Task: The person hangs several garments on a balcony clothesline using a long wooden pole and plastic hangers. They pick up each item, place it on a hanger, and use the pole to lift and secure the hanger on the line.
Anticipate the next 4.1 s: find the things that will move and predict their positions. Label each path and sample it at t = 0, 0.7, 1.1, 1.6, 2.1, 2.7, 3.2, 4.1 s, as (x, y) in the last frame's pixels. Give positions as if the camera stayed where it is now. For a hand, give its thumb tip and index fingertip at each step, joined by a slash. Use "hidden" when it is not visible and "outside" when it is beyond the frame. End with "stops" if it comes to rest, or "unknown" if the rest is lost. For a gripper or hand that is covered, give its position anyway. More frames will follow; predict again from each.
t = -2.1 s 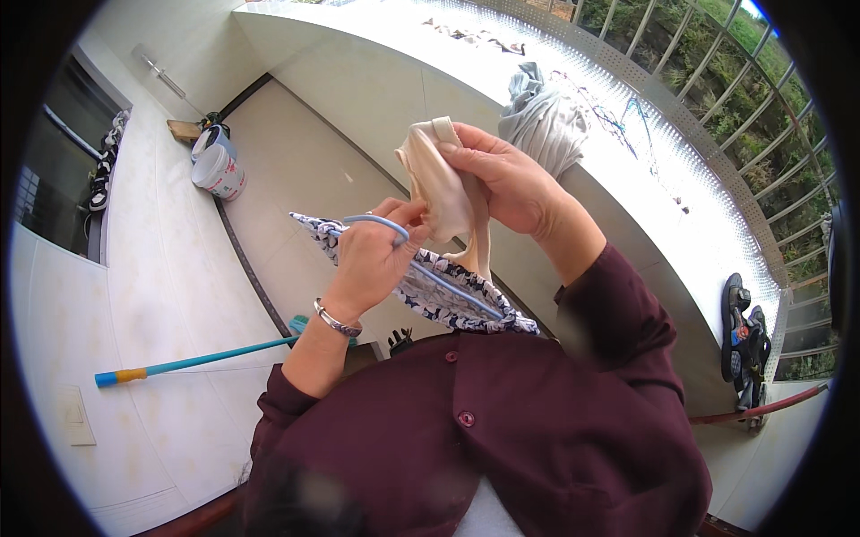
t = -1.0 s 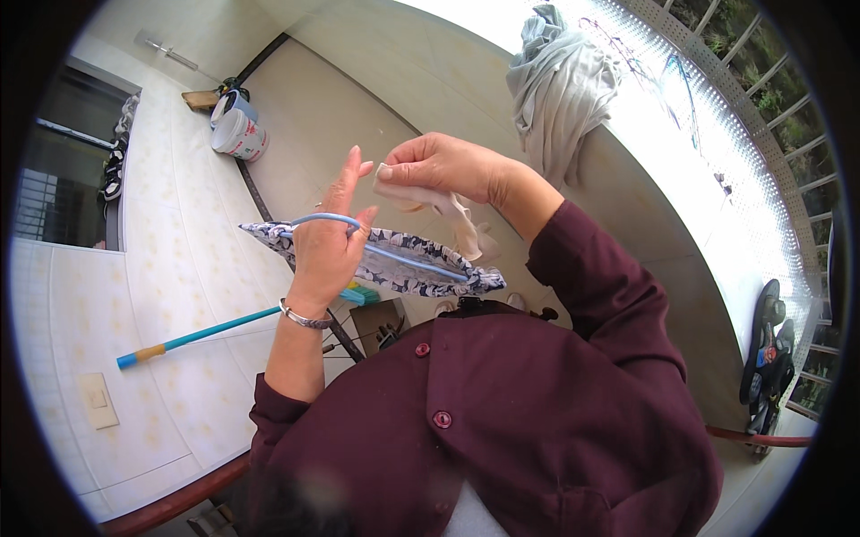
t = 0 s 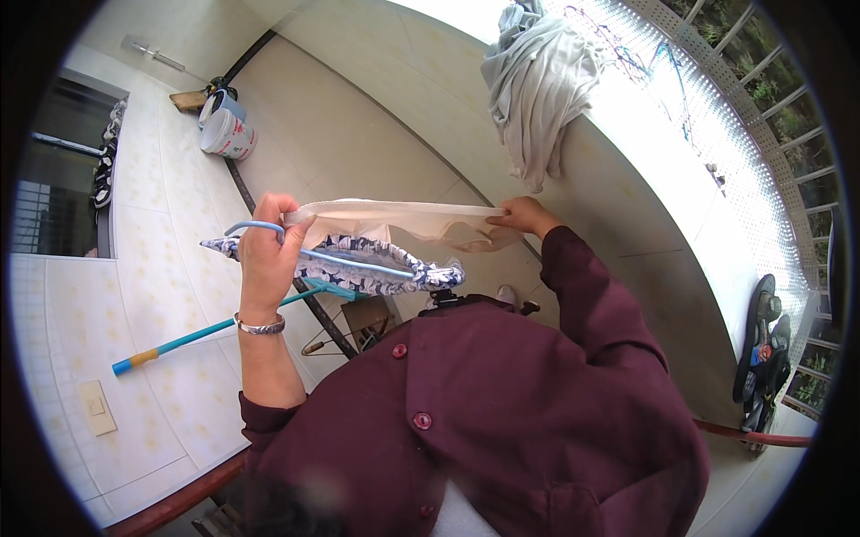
beige bra: (400, 219) (397, 225) (372, 238) (364, 242) (361, 240) (359, 187) (344, 186) (367, 183)
blue floral shorts: (360, 266) (356, 266) (362, 277) (358, 275) (356, 285) (373, 273) (379, 249) (377, 257)
light blue hanger: (306, 252) (314, 252) (299, 263) (299, 270) (293, 267) (339, 246) (334, 229) (359, 235)
left hand: (308, 220)/(292, 215) (315, 223)/(301, 222) (301, 233)/(297, 240) (304, 243)/(294, 253) (293, 240)/(291, 242) (344, 208)/(348, 188) (337, 188)/(344, 183) (364, 233)/(369, 221)
right hand: (487, 222)/(500, 219) (470, 197)/(467, 211) (447, 270)/(460, 275) (409, 263)/(409, 248) (423, 244)/(422, 247) (357, 186)/(333, 171) (363, 210)/(341, 171) (350, 170)/(329, 149)

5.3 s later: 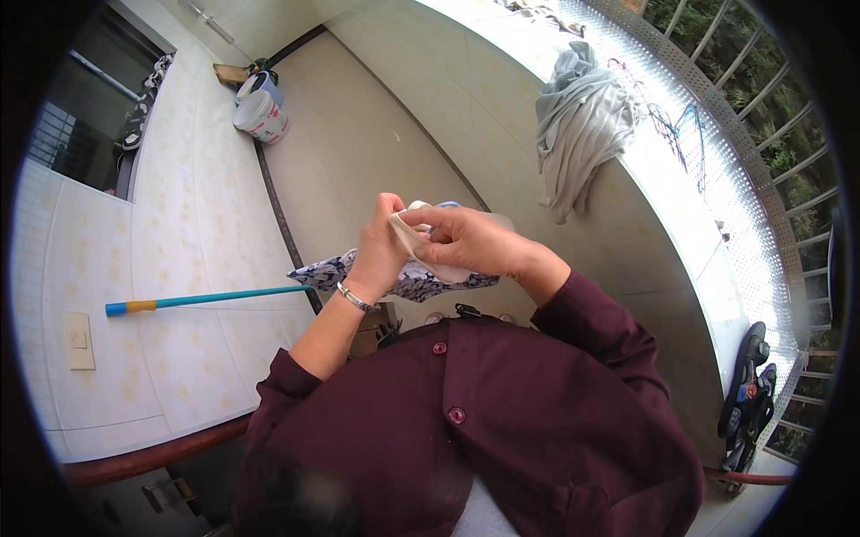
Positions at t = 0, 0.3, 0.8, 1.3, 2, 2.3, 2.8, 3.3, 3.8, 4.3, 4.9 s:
beige bra: (419, 244) (433, 246) (485, 272) (459, 233) (398, 213) (366, 217) (375, 193) (406, 208) (515, 218) (628, 332) (682, 382)
blue floral shorts: (410, 279) (401, 276) (419, 286) (406, 259) (363, 237) (343, 236) (368, 232) (374, 234) (488, 236) (580, 361) (654, 415)
light blue hanger: (428, 221) (431, 217) (431, 236) (379, 228) (295, 182) (272, 177) (264, 179) (349, 162) (508, 201) (631, 323) (692, 371)
long wooden pole: (746, 477) (746, 477) (746, 477) (746, 477) (746, 477) (746, 477) (746, 477) (746, 477) (746, 477) (746, 477) (712, 479)
left hand: (421, 231)/(402, 200) (414, 240)/(410, 189) (418, 255)/(423, 243) (381, 214)/(373, 210) (296, 146)/(293, 158) (269, 150)/(262, 164) (269, 164)/(255, 171) (363, 109)/(360, 125) (527, 207)/(514, 191) (607, 318)/(629, 307) (675, 365)/(689, 364)
right hand: (423, 251)/(399, 218) (428, 246)/(416, 240) (445, 257)/(438, 251) (472, 224)/(472, 217) (409, 307)/(386, 279) (429, 292)/(427, 296) (423, 238)/(423, 224) (477, 225)/(476, 223) (519, 253)/(529, 244) (632, 371)/(639, 371) (699, 455)/(695, 473)

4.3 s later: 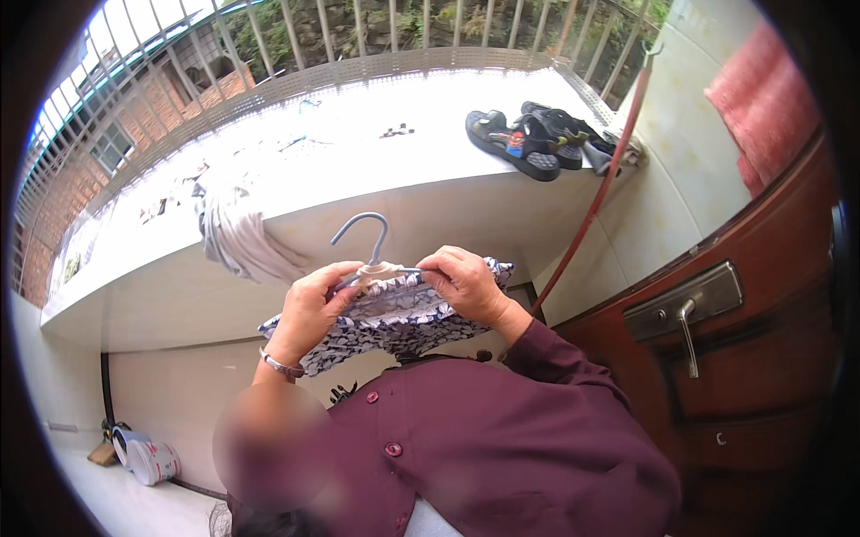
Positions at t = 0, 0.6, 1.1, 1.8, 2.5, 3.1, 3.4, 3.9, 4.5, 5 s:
beige bra: (382, 271) (518, 190) (350, 174) (152, 252) (144, 256) (140, 259) (168, 206) hidden (571, 141) hidden
blue floral shorts: (390, 322) (542, 219) (409, 227) (236, 289) (227, 295) (226, 308) (247, 309) outside hidden hidden
light blue hanger: (375, 266) (450, 212) (329, 173) (151, 215) (146, 211) (141, 198) (187, 118) hidden hidden hidden
long wooden pole: (602, 188) (606, 191) (527, 171) (322, 272) (323, 270) (328, 280) (310, 271) (361, 44) (438, 26) (480, 40)
left hand: (358, 288)/(358, 265) (433, 231)/(440, 215) (317, 205)/(315, 180) (154, 259)/(143, 228) (150, 253)/(137, 229) (145, 255)/(127, 217) (169, 300)/(120, 269) (403, 325)/(387, 287) (426, 272)/(410, 257) (430, 301)/(423, 294)
right hand: (427, 274)/(427, 268) (590, 200)/(609, 204) (512, 217)/(520, 203) (388, 306)/(382, 296) (387, 308)/(390, 304) (382, 320)/(383, 321) (369, 315)/(368, 316) (369, 76)/(349, 108) (384, 208)/(398, 139) outside

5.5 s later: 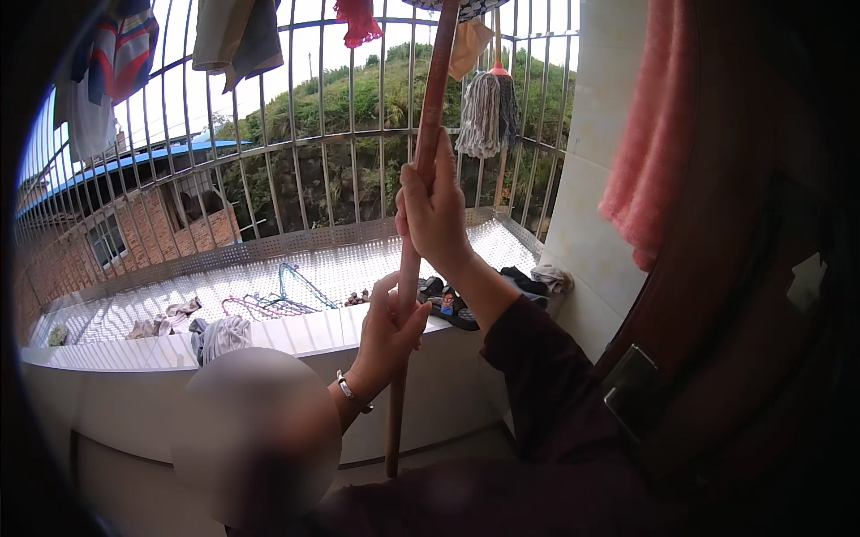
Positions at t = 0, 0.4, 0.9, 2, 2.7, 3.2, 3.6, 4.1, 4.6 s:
beige bra: (469, 47) (488, 37) hidden (451, 4) (408, 20) (434, 17) hidden hidden hidden
blue floral shorts: (464, 7) hidden hidden outside outside outside hidden hidden hidden
long wooden pole: (413, 242) (421, 242) (436, 262) (430, 162) (423, 177) (425, 160) (439, 236) (412, 278) (443, 296)
left hand: (428, 313)/(406, 281) (429, 328)/(408, 290) (444, 298)/(424, 256) (438, 233)/(429, 224) (430, 193)/(423, 175) (428, 216)/(417, 189) (446, 238)/(440, 219) (433, 391)/(434, 374) (475, 350)/(478, 330)
right hand: (403, 173)/(434, 128) (414, 107)/(425, 82) (426, 187)/(455, 148) (410, 138)/(434, 102) (405, 125)/(425, 94) (411, 151)/(432, 117) (416, 159)/(437, 127) (397, 279)/(406, 272) (450, 372)/(457, 363)

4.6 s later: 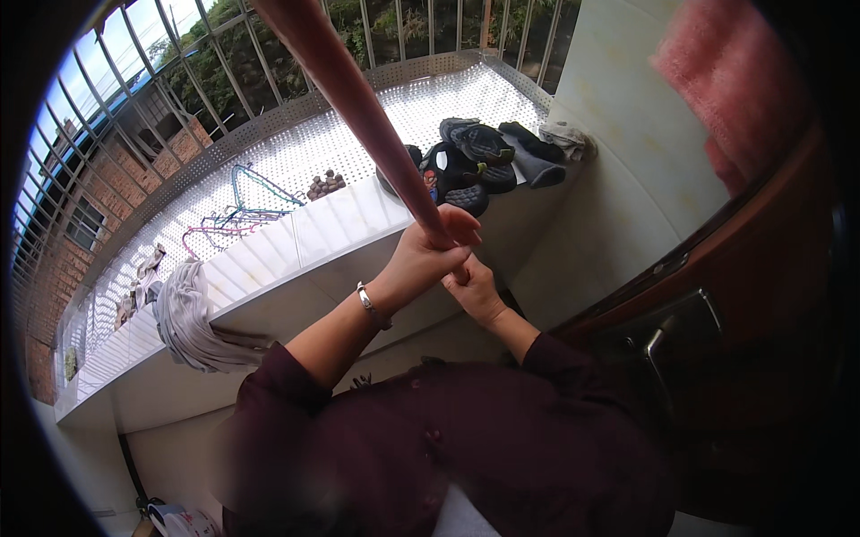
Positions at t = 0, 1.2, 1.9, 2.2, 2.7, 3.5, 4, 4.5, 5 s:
long wooden pole: (410, 188) (539, 180) (531, 181) stops
off-white printed shirt: (198, 322) (198, 322) (204, 326) (204, 324) (191, 310) (181, 388) (206, 493) outside (215, 505)
left hand: (469, 253)/(470, 223) (414, 240)/(410, 217) (179, 319)/(165, 314) (174, 319)/(168, 316) (179, 318)/(173, 308) (156, 437)/(149, 422) (176, 514)/(175, 512) outside (213, 536)/(214, 530)
right hand: (439, 271)/(447, 258) (513, 228)/(528, 211) (270, 307)/(267, 298) (199, 300)/(206, 278) (184, 261)/(182, 259) (187, 345)/(177, 350) (179, 435)/(184, 429) (204, 520)/(201, 511) (186, 474)/(181, 477)

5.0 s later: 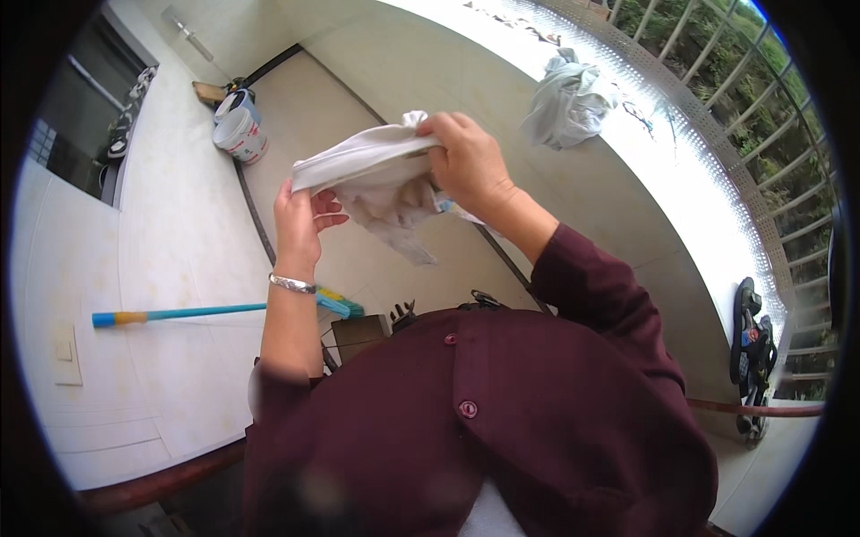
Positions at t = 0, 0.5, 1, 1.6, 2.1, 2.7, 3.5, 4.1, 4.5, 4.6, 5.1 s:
off-white printed shirt: (379, 181) (541, 177) (658, 120) (639, 149) (643, 149) (643, 149) (645, 148) (646, 147) stops
teal hanger: (660, 134) (660, 134) (659, 124) (646, 134) (656, 123) (655, 124) (654, 130) (646, 129) (664, 112) (668, 96) (670, 83)
purple hanger: hidden hidden (660, 135) (660, 135) (660, 135) (652, 130) (635, 117) (629, 141) (638, 114) (637, 96) (654, 100)
pink hanger: (614, 97) (614, 97) (614, 97) (614, 97) (614, 97) (614, 97) (614, 97) (614, 97) (608, 93) (618, 89) (637, 78)
left hand: (307, 181)/(315, 180) (471, 94)/(496, 94) (630, 96)/(631, 81) (621, 131)/(623, 122) (625, 131)/(626, 125) (626, 130)/(625, 125) (628, 132)/(627, 127) (628, 131)/(628, 126) (634, 130)/(631, 126) stops
right hand: (437, 138)/(426, 130) (572, 158)/(560, 154) (654, 119)/(655, 124) (637, 151)/(641, 149) (654, 136)/(656, 136) (645, 135)/(647, 135) (620, 129)/(622, 131) (655, 161)/(656, 160) (667, 122)/(664, 123) (666, 109)/(663, 108) (671, 101)/(667, 96)

